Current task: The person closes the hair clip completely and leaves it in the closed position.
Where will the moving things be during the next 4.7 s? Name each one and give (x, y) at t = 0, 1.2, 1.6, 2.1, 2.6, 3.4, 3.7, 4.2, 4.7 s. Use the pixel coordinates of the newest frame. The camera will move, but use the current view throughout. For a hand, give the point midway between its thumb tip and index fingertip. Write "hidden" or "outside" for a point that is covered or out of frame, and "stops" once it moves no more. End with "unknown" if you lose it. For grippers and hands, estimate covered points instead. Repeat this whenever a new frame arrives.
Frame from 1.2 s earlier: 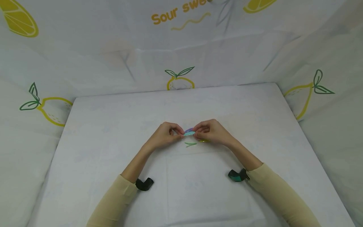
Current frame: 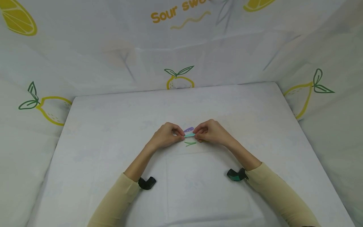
left hand: (188, 138) (188, 140) (188, 142) (188, 143) (189, 145) (190, 145) (191, 145) (190, 145) (190, 139)
right hand: (199, 137) (199, 138) (200, 140) (200, 142) (200, 146) (200, 147) (200, 147) (203, 144) (200, 140)

